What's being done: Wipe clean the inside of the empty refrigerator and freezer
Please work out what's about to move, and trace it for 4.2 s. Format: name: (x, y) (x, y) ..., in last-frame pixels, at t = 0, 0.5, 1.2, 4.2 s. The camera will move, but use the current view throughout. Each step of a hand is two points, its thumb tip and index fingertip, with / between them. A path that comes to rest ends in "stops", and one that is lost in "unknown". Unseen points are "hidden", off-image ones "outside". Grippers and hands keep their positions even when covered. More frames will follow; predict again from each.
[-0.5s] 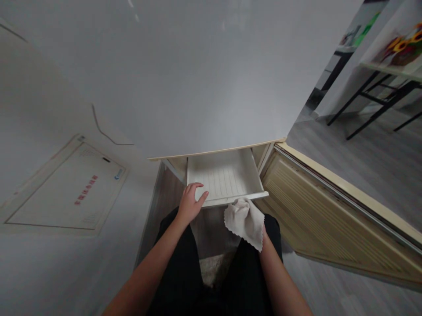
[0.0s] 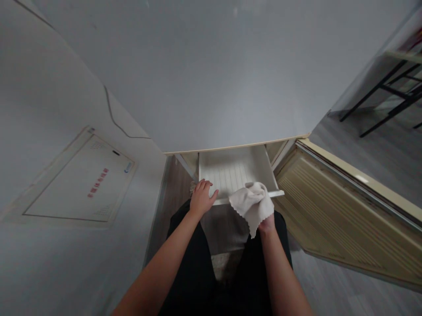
white cleaning cloth: (252, 205) (223, 173) (226, 169) (211, 179)
right hand: (260, 190)/(254, 187) (217, 173)/(217, 170) (218, 171)/(224, 158) (210, 175)/(209, 174)

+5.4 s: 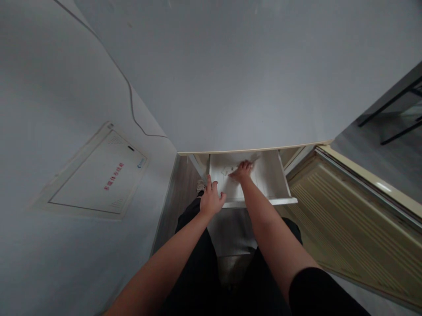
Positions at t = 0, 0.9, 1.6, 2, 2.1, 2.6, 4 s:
white cleaning cloth: (235, 169) (262, 180) (255, 189) (251, 194) (257, 193) (247, 181) (244, 188)
right hand: (231, 176)/(243, 161) (265, 194)/(261, 167) (223, 202)/(219, 202) (254, 198)/(253, 198) (259, 195)/(259, 196) (243, 168)/(245, 176) (239, 192)/(238, 181)

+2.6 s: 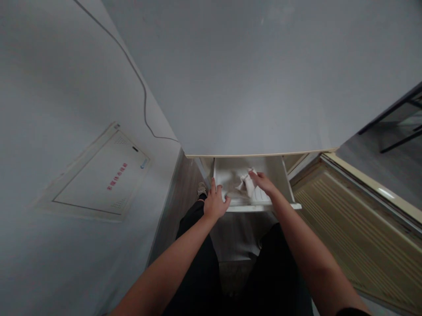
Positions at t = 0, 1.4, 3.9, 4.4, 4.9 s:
white cleaning cloth: (251, 185) (247, 192) hidden (264, 204) (248, 204)
right hand: (248, 172)/(249, 180) (242, 196)/(241, 185) (221, 204)/(221, 210) (252, 215)/(250, 202) (242, 215)/(241, 203)

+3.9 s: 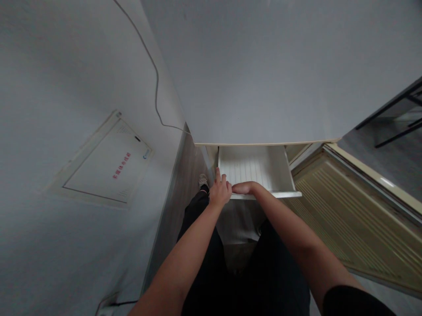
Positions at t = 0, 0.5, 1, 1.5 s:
white cleaning cloth: hidden (267, 192) (252, 193) (290, 187)
left hand: (226, 183)/(225, 178) (235, 182)/(227, 178) stops
right hand: (226, 193)/(226, 198) (256, 203)/(253, 191) (246, 203)/(245, 191) (281, 196)/(279, 185)

